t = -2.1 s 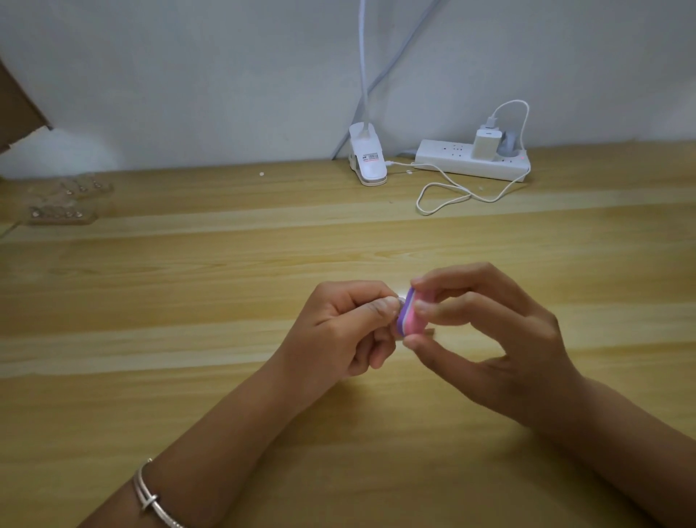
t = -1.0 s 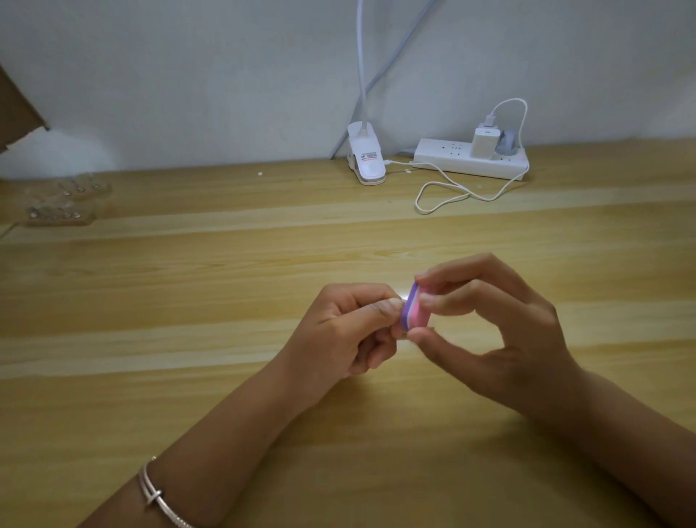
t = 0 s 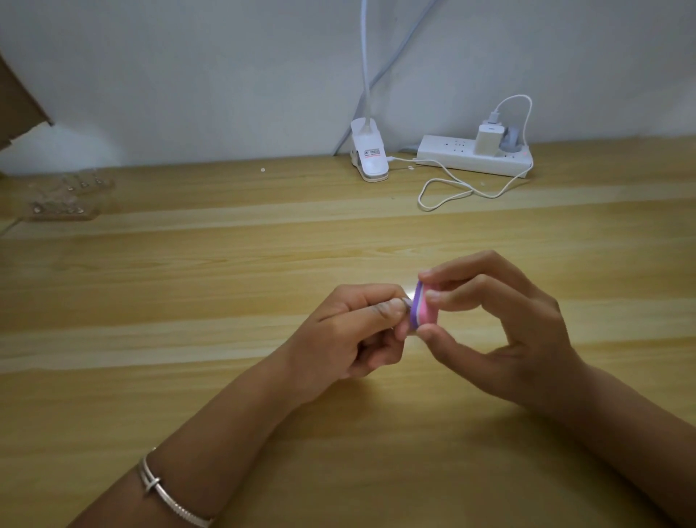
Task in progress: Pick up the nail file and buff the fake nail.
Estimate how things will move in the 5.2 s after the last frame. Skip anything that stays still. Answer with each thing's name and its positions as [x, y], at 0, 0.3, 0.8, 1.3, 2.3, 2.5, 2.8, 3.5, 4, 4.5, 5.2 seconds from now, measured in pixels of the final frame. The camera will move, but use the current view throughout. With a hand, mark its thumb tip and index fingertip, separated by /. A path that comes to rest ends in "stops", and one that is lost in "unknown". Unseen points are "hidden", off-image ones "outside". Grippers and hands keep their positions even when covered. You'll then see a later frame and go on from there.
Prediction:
pink and purple nail buffer block: [424, 307] [423, 301] [416, 311] [421, 305] [441, 287] [425, 319] [426, 303] [419, 306] [412, 314] [422, 303] [428, 296]
fake nail on a small metal holder: [408, 303] [407, 300] hidden hidden [412, 300] [412, 298] [412, 296] hidden hidden hidden [411, 286]
left hand: [401, 302]/[403, 337] [403, 300]/[405, 333] [412, 305]/[418, 337] [406, 293]/[409, 329] [405, 296]/[401, 331] [408, 304]/[403, 347] [404, 295]/[417, 323] [411, 310]/[424, 309] [405, 304]/[425, 295] [407, 295]/[426, 297] [397, 291]/[418, 304]
right hand: [423, 318]/[432, 301] [422, 313]/[430, 294] [415, 320]/[423, 304] [420, 311]/[431, 296] [435, 301]/[449, 286] [419, 327]/[428, 305] [430, 310]/[437, 293] [418, 313]/[426, 297] [413, 319]/[418, 301] [420, 310]/[426, 295] [427, 311]/[432, 287]

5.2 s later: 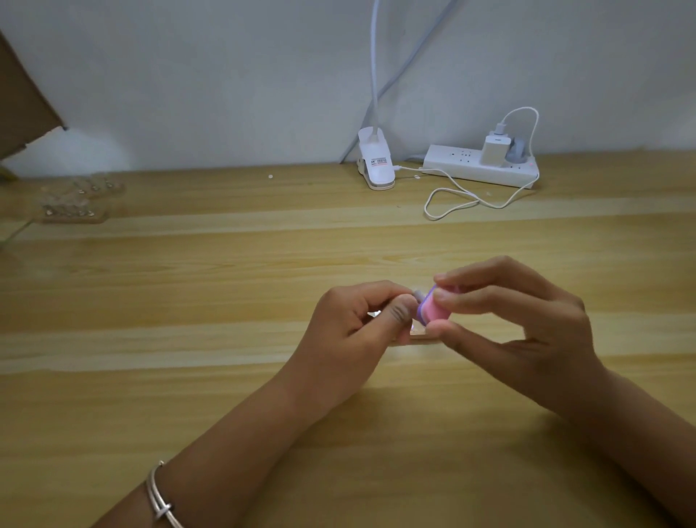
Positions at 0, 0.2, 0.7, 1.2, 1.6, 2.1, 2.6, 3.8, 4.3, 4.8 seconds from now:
pink and purple nail buffer block: [435, 306] [418, 327] [416, 327] [422, 324] [422, 325] [419, 324] [431, 310] [431, 308] [435, 302] [445, 290]
fake nail on a small metal holder: [418, 296] [417, 296] [416, 296] [415, 297] [417, 295] [413, 296] [415, 300] [413, 301] [411, 305] [427, 311]
left hand: [404, 300]/[424, 314] [402, 299]/[425, 314] [402, 295]/[419, 319] [407, 293]/[421, 329] [408, 293]/[420, 331] [407, 294]/[419, 332] [408, 295]/[419, 330] [406, 295]/[416, 332] [400, 305]/[418, 326] [405, 312]/[423, 321]
right hand: [433, 321]/[439, 297] [417, 336]/[423, 314] [415, 334]/[425, 313] [421, 329]/[433, 310] [420, 337]/[430, 310] [417, 332]/[429, 314] [428, 319]/[440, 302] [427, 318]/[438, 303] [432, 316]/[441, 298] [439, 302]/[449, 290]

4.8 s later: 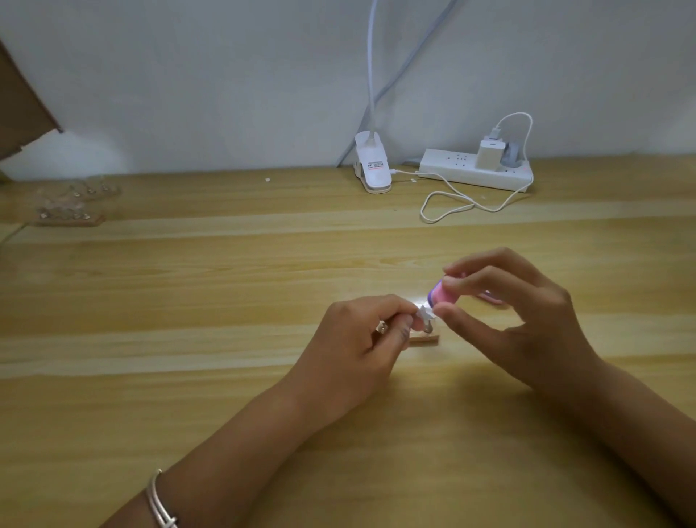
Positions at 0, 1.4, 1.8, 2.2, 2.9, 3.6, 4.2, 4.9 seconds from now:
pink and purple nail buffer block: [442, 293] [425, 329] [438, 301] [443, 299] [417, 329] [452, 318] [475, 311] [481, 311]
fake nail on a small metal holder: [424, 314] hidden [419, 317] [413, 319] [385, 285] [361, 256] [411, 320] [408, 319]
left hand: [403, 315]/[421, 323] [410, 325]/[427, 356] [403, 323]/[416, 353] [400, 324]/[410, 354] [406, 313]/[403, 356] [364, 261]/[372, 267] [424, 325]/[423, 316] [423, 329]/[416, 320]
right hand: [436, 305]/[446, 293] [419, 344]/[435, 321] [436, 317]/[447, 299] [439, 314]/[450, 298] [416, 339]/[426, 319] [466, 292]/[463, 303] [445, 294]/[464, 318] [436, 314]/[440, 316]

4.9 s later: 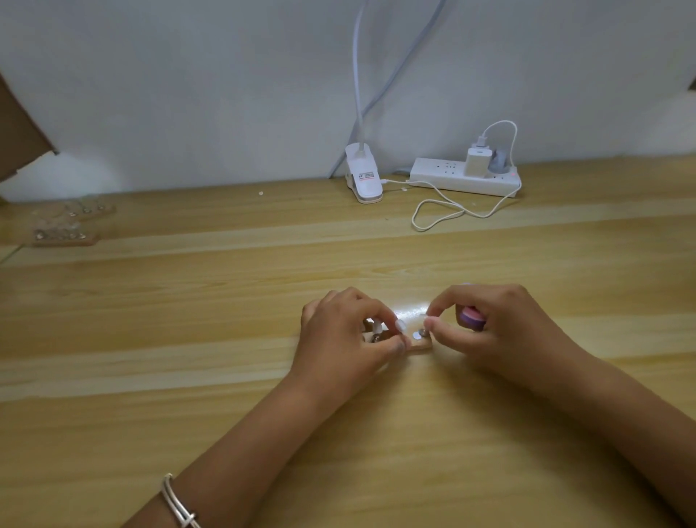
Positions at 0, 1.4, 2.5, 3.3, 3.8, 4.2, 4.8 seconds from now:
pink and purple nail buffer block: [471, 318] [423, 308] [416, 304] [446, 268] [449, 327] [470, 294] [451, 309]
translucent fake nail tip: [425, 320] [404, 309] [399, 307] hidden hidden [429, 299] [408, 315]
small metal nail holder: [423, 331] [399, 315] hidden [391, 310] [384, 303] [390, 308] [401, 316]
left hand: [415, 337]/[407, 329] [404, 316]/[409, 316] [404, 315]/[413, 317] [390, 308]/[398, 309] [383, 308]/[391, 303] [388, 312]/[396, 308] [406, 321]/[411, 313]
right hand: [427, 323]/[432, 324] [431, 310]/[420, 290] [426, 305]/[416, 282] [447, 281]/[443, 262] [411, 333]/[411, 333] [423, 298]/[433, 312] [402, 312]/[423, 338]

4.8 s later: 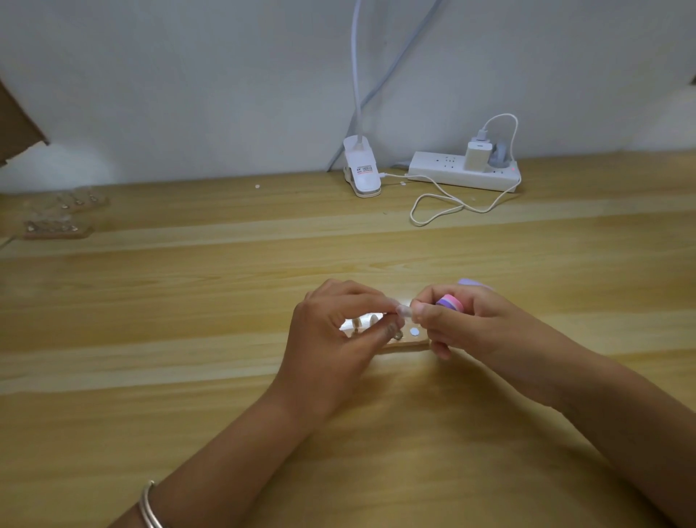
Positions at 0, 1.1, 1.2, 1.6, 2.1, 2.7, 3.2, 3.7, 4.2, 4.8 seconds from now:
pink and purple nail buffer block: [449, 305] [455, 291] [434, 294] [423, 287] [413, 288] [414, 295] [404, 315] [396, 328] [425, 305] [418, 307]
translucent fake nail tip: [406, 310] [402, 306] [401, 305] [400, 306] [402, 313] [398, 312] [395, 308] [393, 304] [401, 305] [400, 312]
left hand: [403, 316]/[408, 309] [403, 311]/[412, 306] [402, 311]/[412, 303] [400, 312]/[408, 308] [399, 318]/[408, 314] [394, 314]/[401, 310] [398, 322]/[406, 315] [395, 316]/[404, 310] [403, 315]/[407, 313] [395, 311]/[409, 325]
right hand: [400, 307]/[421, 334] [451, 304]/[433, 282] [430, 311]/[413, 297] [428, 295]/[422, 266] [432, 292]/[417, 277] [433, 295]/[415, 281] [425, 304]/[406, 299] [421, 312]/[400, 303] [434, 303]/[424, 288] [429, 305]/[419, 290]

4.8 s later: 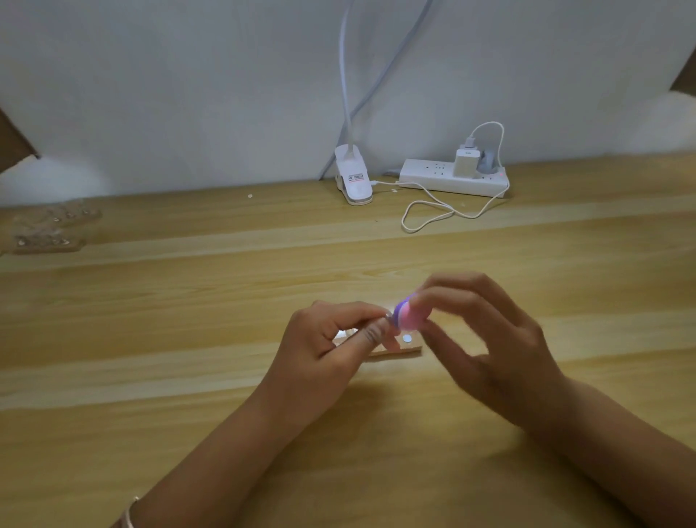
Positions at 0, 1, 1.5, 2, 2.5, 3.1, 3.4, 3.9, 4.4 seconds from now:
pink and purple nail buffer block: [409, 315] [466, 318] [466, 326] [467, 325] [452, 341] [465, 331] [459, 311] [464, 329] [470, 321]
translucent fake nail tip: [391, 320] [399, 316] [403, 314] [398, 310] [397, 310] [395, 309] [384, 303] [392, 306] [400, 309]
small metal nail holder: hidden [374, 303] [395, 316] [396, 316] [392, 314] [387, 312] [385, 311] [394, 317] [400, 326]
left hand: [386, 319]/[401, 332] [370, 309]/[378, 307] [387, 320]/[400, 318] [392, 321]/[399, 316] [394, 325]/[404, 318] [392, 311]/[400, 314] [382, 303]/[393, 311] [407, 319]/[403, 303] [417, 343]/[401, 293]
right hand: [420, 312]/[409, 298] [431, 318]/[432, 320] [412, 311]/[406, 300] [406, 312]/[401, 299] [404, 318]/[399, 314] [406, 320]/[399, 302] [430, 315]/[426, 298] [413, 307]/[404, 297] [413, 309]/[412, 299]

